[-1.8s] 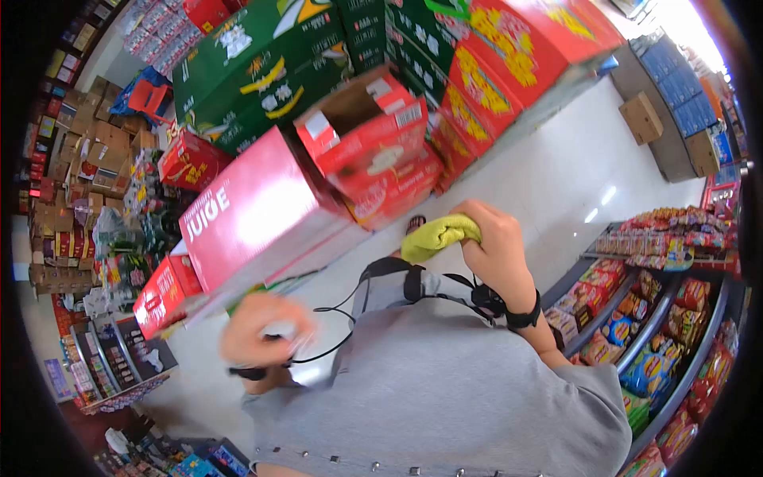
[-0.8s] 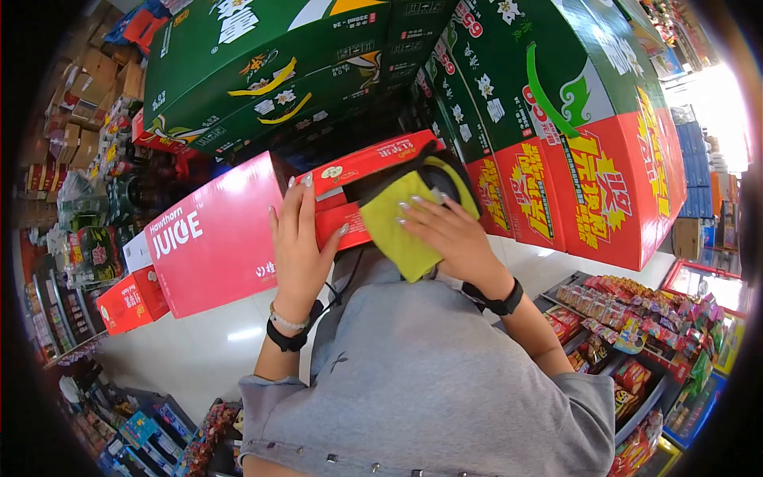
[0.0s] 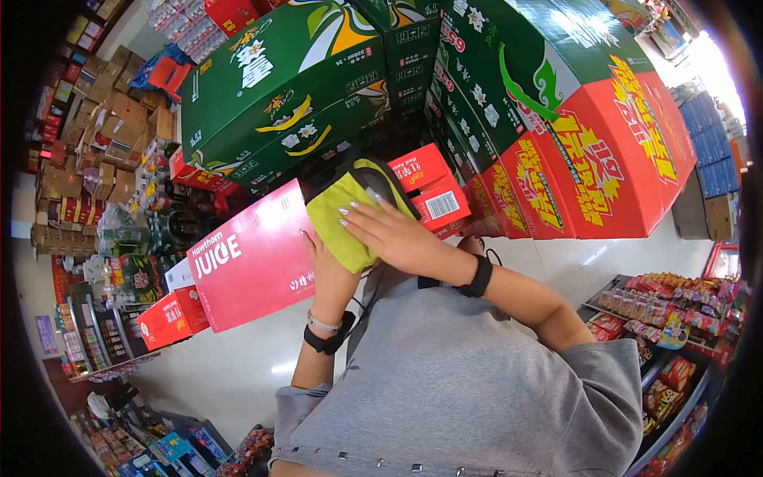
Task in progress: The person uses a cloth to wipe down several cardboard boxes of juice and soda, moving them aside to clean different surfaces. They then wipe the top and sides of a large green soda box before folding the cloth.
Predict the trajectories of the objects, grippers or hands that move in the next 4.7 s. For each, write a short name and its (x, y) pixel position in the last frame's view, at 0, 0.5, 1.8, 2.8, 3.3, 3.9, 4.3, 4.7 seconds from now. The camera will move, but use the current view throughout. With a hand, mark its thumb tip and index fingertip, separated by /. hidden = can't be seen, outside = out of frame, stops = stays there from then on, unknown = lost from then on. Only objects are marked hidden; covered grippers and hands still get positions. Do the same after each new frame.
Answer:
yellow-green cleaning cloth: (355, 215) (417, 178) (371, 207) (405, 325) (351, 362) (218, 302) (204, 271) (222, 304)
left hand: (364, 250)/(346, 214) (388, 235)/(371, 182) (351, 267)/(349, 232) (383, 325)/(404, 307) (321, 351)/(330, 343) (217, 338)/(215, 319) (205, 308)/(198, 286) (213, 338)/(214, 318)
right hand: (371, 243)/(349, 223) (426, 219)/(414, 185) (374, 254)/(355, 240) (417, 331)/(407, 310) (367, 358)/(350, 339) (236, 327)/(215, 310) (223, 291)/(204, 276) (240, 322)/(222, 306)

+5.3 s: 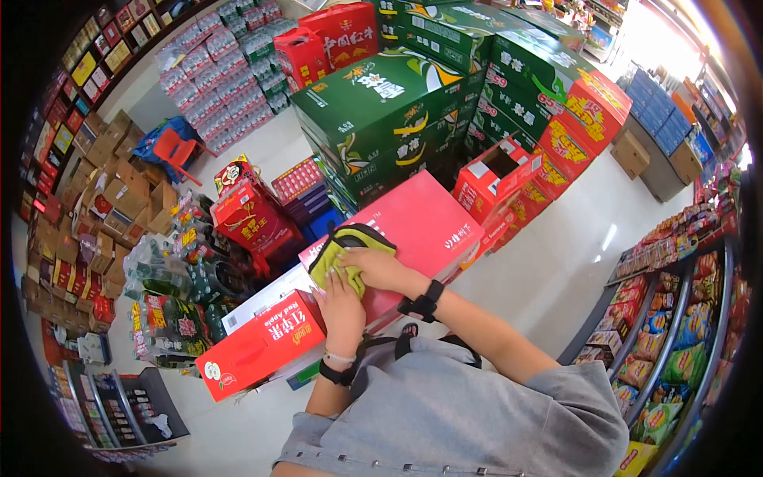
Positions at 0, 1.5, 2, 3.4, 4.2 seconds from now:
yellow-green cleaning cloth: (346, 254) (365, 266) (407, 207) (452, 237) (400, 274)
left hand: (350, 298)/(340, 272) (383, 310)/(363, 283) (418, 239)/(403, 220) (456, 278)/(445, 252) (403, 310)/(383, 285)
right hand: (362, 270)/(340, 261) (387, 283)/(359, 277) (421, 225)/(397, 217) (462, 272)/(448, 248) (417, 297)/(401, 287)

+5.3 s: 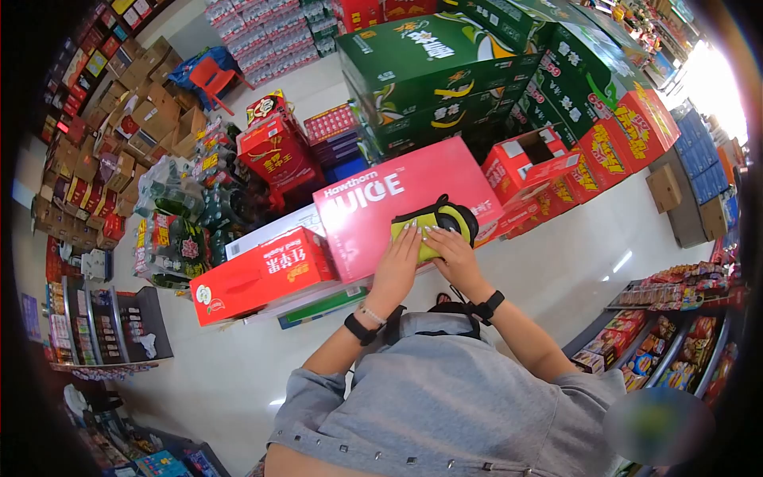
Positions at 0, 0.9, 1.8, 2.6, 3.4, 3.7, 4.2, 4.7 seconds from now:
yellow-green cleaning cloth: (433, 228) (292, 274) (288, 245) (300, 288) (294, 307) (308, 377) (204, 323) (212, 319)
left hand: (413, 259)/(418, 231) (283, 309)/(283, 280) (285, 270)/(281, 242) (280, 325)/(283, 301) (280, 330)/(283, 312) (287, 370)/(298, 357) (195, 339)/(198, 327) (199, 331)/(202, 321)
right hand: (435, 258)/(427, 239) (305, 301)/(294, 283) (291, 270)/(283, 253) (300, 321)/(290, 305) (294, 333)/(290, 318) (305, 380)/(304, 361) (220, 342)/(205, 325) (222, 343)/(209, 322)

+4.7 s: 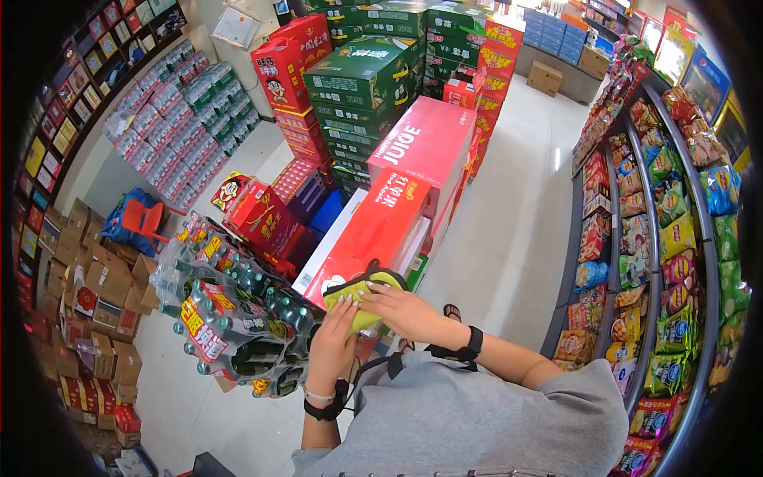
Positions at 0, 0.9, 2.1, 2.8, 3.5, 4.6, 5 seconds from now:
yellow-green cleaning cloth: (362, 295) (334, 297) (332, 278) (330, 263) (370, 206) (383, 285) (369, 298)
left hand: (350, 334)/(355, 305) (322, 330)/(313, 305) (312, 311)/(308, 285) (319, 284)/(315, 261) (364, 215)/(353, 215) (376, 323)/(370, 298) (362, 333)/(362, 309)
right hand: (386, 319)/(362, 302) (344, 320)/(324, 302) (333, 303)/(321, 285) (340, 273)/(326, 261) (378, 198)/(363, 192) (408, 302)/(380, 295) (397, 316)/(373, 306)

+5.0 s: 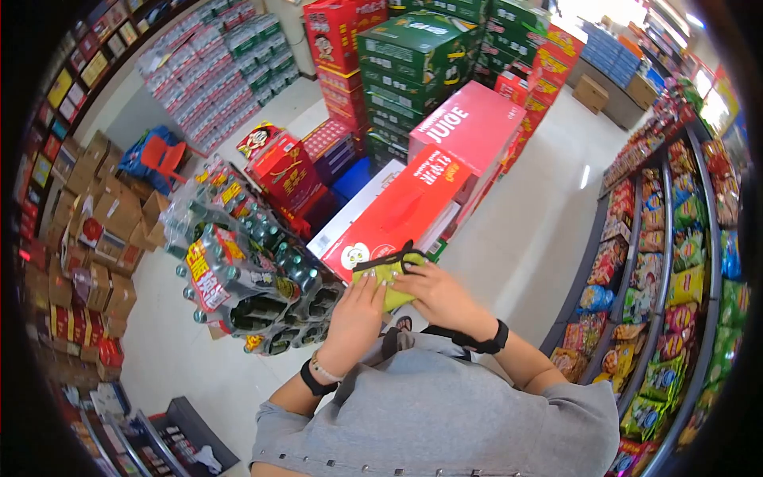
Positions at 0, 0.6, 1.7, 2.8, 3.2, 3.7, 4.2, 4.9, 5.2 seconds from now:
yellow-green cleaning cloth: (391, 274) (401, 260) (415, 253) (409, 247) (386, 276) (376, 285) (406, 247) (395, 277) (402, 261)
left hand: (376, 308)/(381, 284) (390, 292)/(392, 265) (387, 286)/(405, 259) (386, 273)/(397, 247) (364, 308)/(375, 283) (358, 318)/(366, 290) (387, 280)/(395, 250) (377, 310)/(387, 283) (382, 297)/(393, 269)
right hand: (416, 298)/(394, 283) (424, 278)/(407, 266) (430, 275)/(415, 259) (425, 264)/(409, 246) (407, 296)/(386, 279) (392, 308)/(374, 290) (426, 262)/(410, 248) (416, 297)/(397, 283) (422, 283)/(403, 268)

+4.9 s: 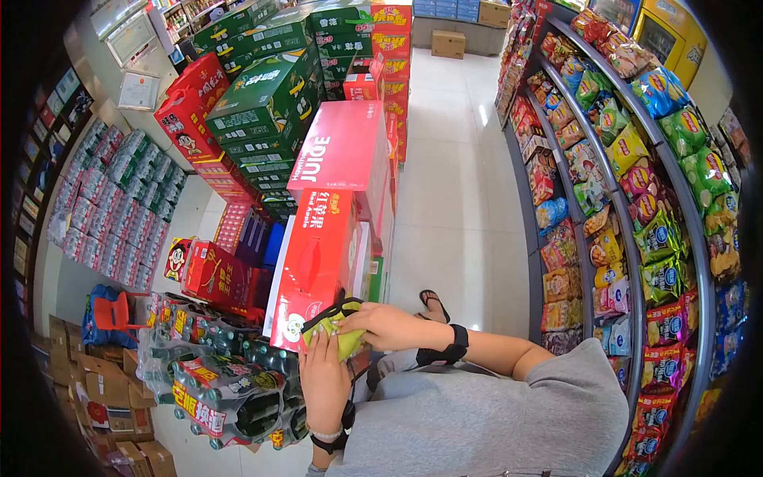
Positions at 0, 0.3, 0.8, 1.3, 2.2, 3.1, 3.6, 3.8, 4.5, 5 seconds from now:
yellow-green cleaning cloth: (335, 327) (333, 310) (333, 294) (330, 340) (328, 348) (316, 304) (304, 265) (308, 272) (337, 329) (336, 234)
left hand: (338, 362)/(331, 336) (336, 349)/(329, 321) (335, 330)/(329, 303) (330, 375)/(325, 348) (327, 383)/(315, 361) (306, 335)/(300, 307) (293, 297)/(294, 274) (296, 303)/(296, 280) (320, 346)/(326, 327) (324, 251)/(316, 244)
right hand: (364, 332)/(340, 330) (362, 318)/(337, 315) (360, 300)/(337, 295) (358, 344)/(332, 343) (347, 360)/(327, 353) (338, 318)/(311, 308) (321, 278)/(301, 269) (325, 285)/(304, 275) (363, 330)/(339, 326) (346, 250)/(325, 234)

